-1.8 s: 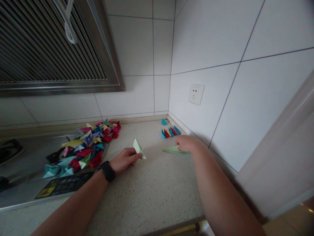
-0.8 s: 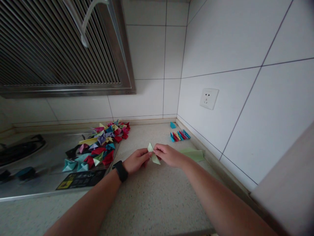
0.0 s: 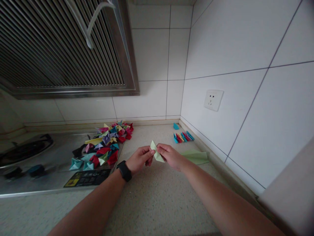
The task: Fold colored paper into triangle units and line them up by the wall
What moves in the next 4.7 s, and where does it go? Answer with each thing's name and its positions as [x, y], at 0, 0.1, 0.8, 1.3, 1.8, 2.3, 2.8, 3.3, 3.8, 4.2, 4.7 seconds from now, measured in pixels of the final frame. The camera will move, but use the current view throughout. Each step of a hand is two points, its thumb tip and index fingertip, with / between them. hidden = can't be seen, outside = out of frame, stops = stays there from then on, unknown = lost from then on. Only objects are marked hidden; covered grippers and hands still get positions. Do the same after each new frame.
light green folded paper triangle: [156, 153] [156, 152] [155, 150] [155, 147] [156, 153] [156, 154] [152, 148] [152, 150] [157, 153] stops
left hand: [155, 151]/[152, 158] [154, 150]/[152, 157] [158, 155]/[158, 161] [158, 153]/[157, 160] [152, 149]/[150, 156] [153, 150]/[150, 159] [148, 146]/[148, 150] [152, 150]/[152, 153] [156, 155]/[155, 158] [156, 155]/[157, 157] [157, 155]/[157, 160]
right hand: [157, 148]/[158, 155] [157, 147]/[158, 154] [156, 146]/[155, 154] [157, 144]/[156, 151] [157, 150]/[161, 157] [157, 151]/[161, 157] [161, 152]/[162, 155] [159, 155]/[160, 155] [158, 151]/[159, 154] stops

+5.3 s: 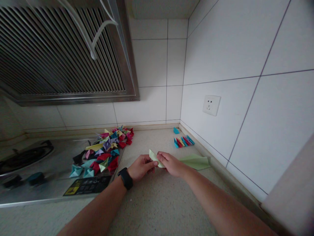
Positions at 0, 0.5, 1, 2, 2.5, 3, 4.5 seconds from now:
light green folded paper triangle: [155, 158] [157, 160] [159, 162] [153, 154] [153, 151] [173, 142] [172, 146]
left hand: [158, 162]/[157, 167] [159, 165]/[158, 170] [157, 160]/[156, 167] [149, 152]/[151, 157] [146, 149]/[149, 151] [153, 158]/[155, 160] [155, 162]/[155, 167]
right hand: [157, 156]/[159, 163] [157, 158]/[159, 163] [157, 158]/[159, 165] [161, 157]/[161, 155] [161, 159]/[157, 156] [172, 156]/[173, 152] [159, 175]/[160, 173]

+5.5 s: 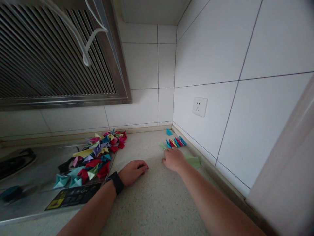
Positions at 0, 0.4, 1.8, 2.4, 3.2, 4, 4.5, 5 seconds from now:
light green folded paper triangle: [163, 146] [164, 146] [148, 160] [148, 160] [149, 164] [151, 165] [150, 166] [144, 159]
left hand: [147, 167]/[148, 170] [147, 167]/[148, 170] [150, 164]/[150, 166] [148, 162]/[148, 167] [149, 163]/[150, 164] [149, 164]/[150, 166] [149, 166]/[150, 171] [147, 160]/[144, 172]
right hand: [163, 159]/[166, 156] [164, 158]/[166, 156] [150, 157]/[152, 162] [148, 157]/[148, 165] [149, 163]/[152, 167] [150, 162]/[153, 168] [151, 163]/[153, 167] [150, 160]/[151, 161]

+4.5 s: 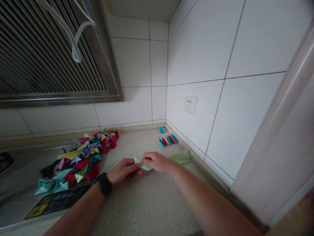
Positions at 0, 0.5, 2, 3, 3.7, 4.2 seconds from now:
light green folded paper triangle: [141, 164] [136, 158] [140, 166] [140, 165] [139, 159] [138, 159]
left hand: [141, 164]/[142, 169] [138, 158]/[136, 171] [136, 168]/[137, 169] [130, 169]/[131, 169] [129, 162]/[129, 163] [128, 159]/[128, 160]
right hand: [142, 161]/[145, 165] [141, 158]/[142, 159] [148, 166]/[145, 168] [149, 163]/[148, 165] [149, 156]/[149, 158] [149, 158]/[149, 160]

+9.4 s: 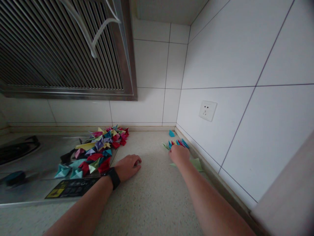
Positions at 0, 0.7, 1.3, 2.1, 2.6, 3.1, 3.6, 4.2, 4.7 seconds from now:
left hand: [140, 166]/[141, 164] [139, 166]/[140, 164] [138, 166]/[140, 163] [138, 166]/[141, 163] [138, 166]/[141, 164] [135, 161]/[137, 160] [141, 165]/[143, 163] [137, 156]/[136, 153] [134, 153]/[132, 149]
right hand: [172, 150]/[174, 152] [172, 149]/[174, 151] [170, 150]/[174, 152] [150, 175]/[150, 171] [152, 172]/[151, 172] [152, 170]/[152, 171] stops

